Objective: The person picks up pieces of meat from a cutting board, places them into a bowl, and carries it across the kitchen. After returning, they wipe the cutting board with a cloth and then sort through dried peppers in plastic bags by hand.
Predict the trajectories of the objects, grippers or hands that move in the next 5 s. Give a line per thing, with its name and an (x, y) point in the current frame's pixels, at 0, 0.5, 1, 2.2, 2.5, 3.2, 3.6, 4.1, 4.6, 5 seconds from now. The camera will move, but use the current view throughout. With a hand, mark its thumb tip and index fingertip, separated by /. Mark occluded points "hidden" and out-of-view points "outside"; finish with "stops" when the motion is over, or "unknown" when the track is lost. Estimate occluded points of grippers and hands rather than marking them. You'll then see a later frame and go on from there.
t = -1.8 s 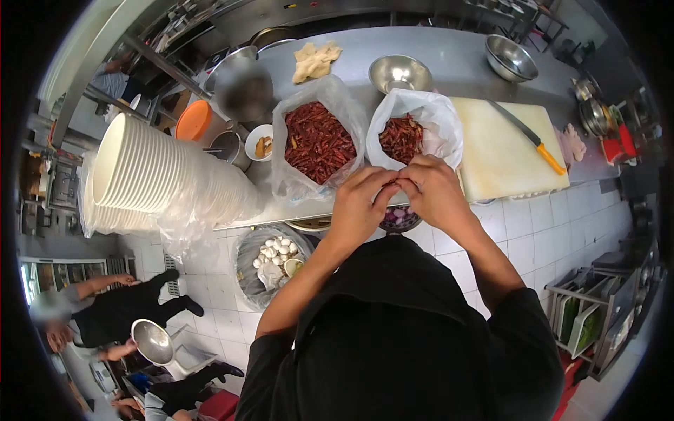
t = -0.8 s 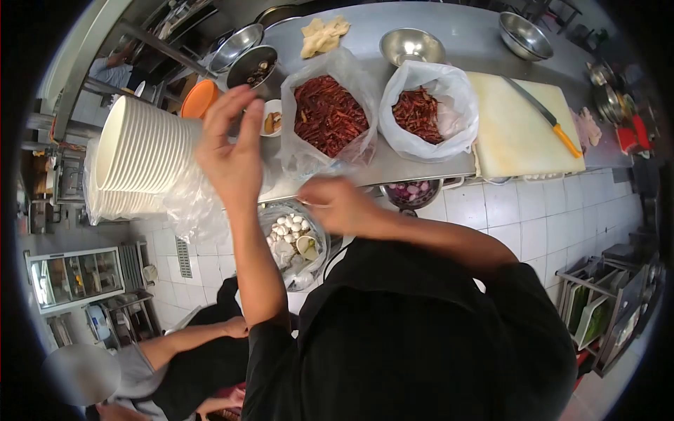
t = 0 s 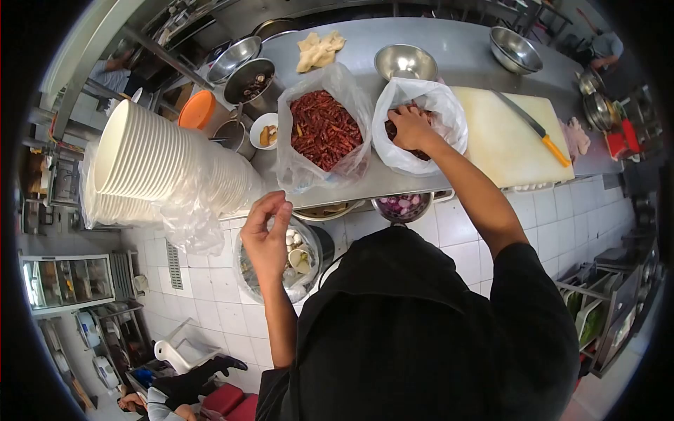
small bunch of dried red chilies: hidden hidden hidden (411, 127) (397, 117) (336, 137) hidden hidden hidden hidden
left hand: (287, 206)/(284, 197) (417, 179)/(418, 150) (402, 180)/(395, 157) (405, 131)/(407, 126) (358, 117)/(344, 105) (335, 143)/(331, 137) (284, 139)/(271, 125) (279, 181)/(272, 169) (323, 182)/(318, 167) (359, 167)/(353, 151)
right hand: (396, 144)/(389, 114) (424, 119)/(419, 103) (425, 133)/(424, 129) (417, 125)/(414, 126) (400, 104)/(395, 105) (363, 112)/(363, 108) (367, 113)/(366, 107) (378, 160)/(373, 154) (400, 127)/(398, 124) (421, 118)/(420, 117)

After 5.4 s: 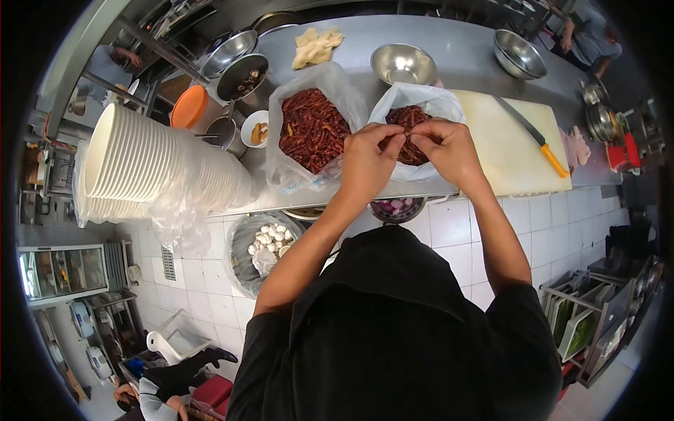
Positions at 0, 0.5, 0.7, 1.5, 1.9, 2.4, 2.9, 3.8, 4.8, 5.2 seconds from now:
small bunch of dried red chilies: (406, 133) (386, 145) (381, 134) (364, 150) hidden hidden hidden hidden hidden hidden
left hand: (403, 139)/(399, 129) (378, 148)/(380, 141) (345, 141)/(345, 133) (359, 154)/(363, 155) (317, 135)/(314, 125) (201, 179)/(194, 167) (276, 216)/(271, 206) (357, 176)/(361, 167) (244, 217)/(236, 205) (276, 222)/(267, 208)
right hand: (416, 137)/(415, 133) (396, 143)/(391, 142) (394, 131)/(389, 131) (371, 150)/(369, 151) (376, 131)/(371, 129) (278, 250)/(267, 246) (417, 156)/(418, 153) (372, 168)/(367, 168) (351, 180)/(349, 178) (432, 122)/(424, 107)

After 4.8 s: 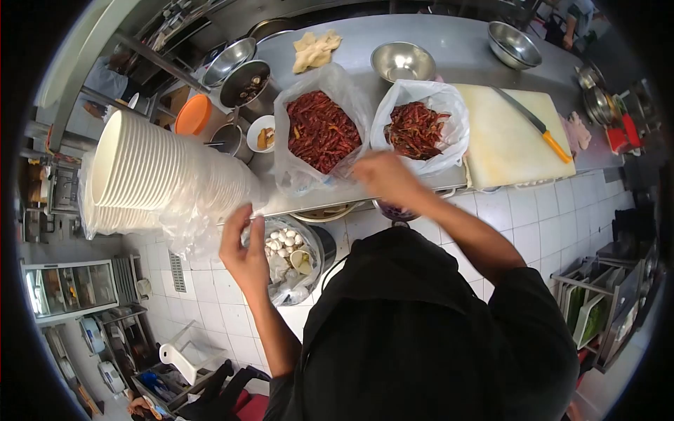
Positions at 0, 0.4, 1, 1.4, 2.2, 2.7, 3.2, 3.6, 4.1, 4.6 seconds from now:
small bunch of dried red chilies: hidden hidden (428, 113) (384, 139) (372, 130) (363, 141) (350, 137) hidden hidden hidden
left hand: (258, 219)/(249, 208) (291, 222)/(281, 209) (349, 192)/(340, 174) (379, 149)/(375, 138) (334, 138)/(320, 119) (355, 153)/(353, 142) (345, 146)/(344, 136) (224, 161)/(214, 150) (260, 234)/(252, 225) (294, 226)/(287, 215)
right hand: (362, 178)/(360, 176) (435, 117)/(427, 102) (433, 114)/(430, 111) (397, 139)/(395, 136) (380, 126)/(373, 126) (367, 138)/(363, 139) (371, 132)/(366, 133) (310, 169)/(306, 165) (391, 135)/(386, 129) (393, 128)/(392, 124)

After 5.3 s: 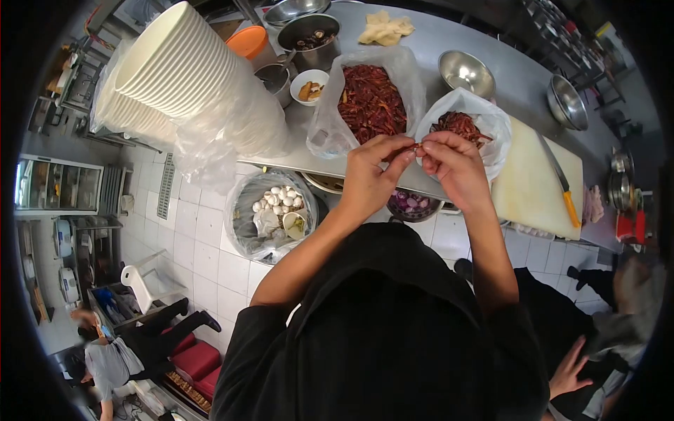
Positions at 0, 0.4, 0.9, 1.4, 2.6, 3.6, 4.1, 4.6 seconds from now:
dried red chili pepper: (416, 147) (402, 158) hidden hidden hidden hidden hidden hidden
left hand: (411, 158)/(411, 142) (398, 161)/(401, 157) (359, 80)/(355, 69) (279, 171)/(278, 163) (409, 166)/(411, 153) (347, 70)/(341, 50) (330, 179)/(327, 166) (351, 186)/(349, 171)
right hand: (431, 145)/(425, 141) (410, 157)/(405, 159) (402, 145)/(397, 140) (455, 155)/(452, 147) (427, 163)/(424, 156) (305, 215)/(294, 195) (474, 153)/(474, 139) (470, 150)/(463, 137)

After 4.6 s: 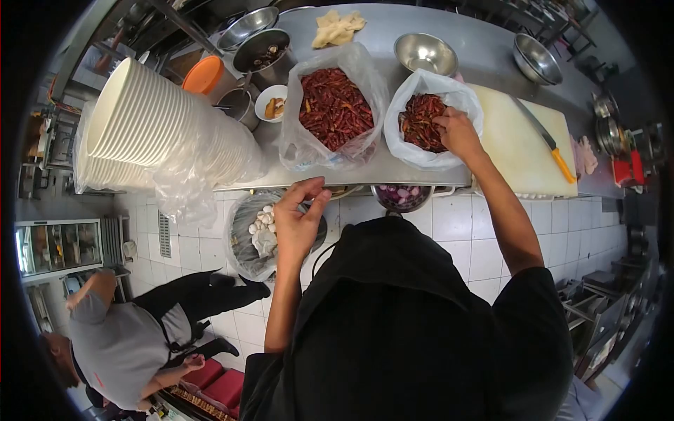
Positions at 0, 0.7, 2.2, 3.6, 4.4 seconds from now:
dried red chili pepper: hidden (445, 115) (242, 190) hidden hidden
left hand: (326, 195)/(321, 180) (365, 171)/(360, 154) (237, 197)/(237, 187) (265, 180)/(265, 170) (437, 111)/(432, 93)
right hand: (444, 130)/(434, 119) (447, 116)/(443, 114) (256, 188)/(250, 184) (324, 200)/(321, 195) (448, 102)/(443, 96)

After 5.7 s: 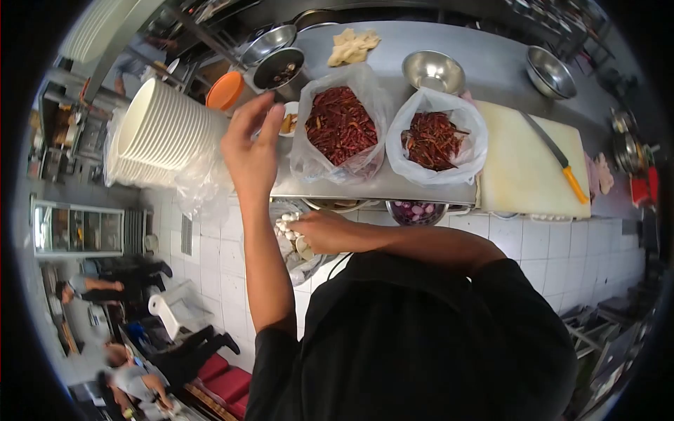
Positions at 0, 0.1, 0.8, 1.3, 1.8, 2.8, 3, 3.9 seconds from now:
dried red chili pepper: hidden hidden hidden (397, 137) (371, 131) hidden hidden hidden
left hand: (279, 112)/(272, 101) (271, 141)/(265, 131) (312, 202)/(310, 192) (373, 165)/(366, 145) (364, 138)/(364, 129) (291, 110)/(286, 96) (269, 191)/(265, 181) (317, 198)/(315, 187)
right hand: (303, 234)/(293, 227) (323, 221)/(313, 216) (430, 142)/(427, 136) (407, 135)/(402, 129) (384, 136)/(381, 128) (292, 241)/(271, 229) (370, 185)/(367, 170) (442, 129)/(437, 123)

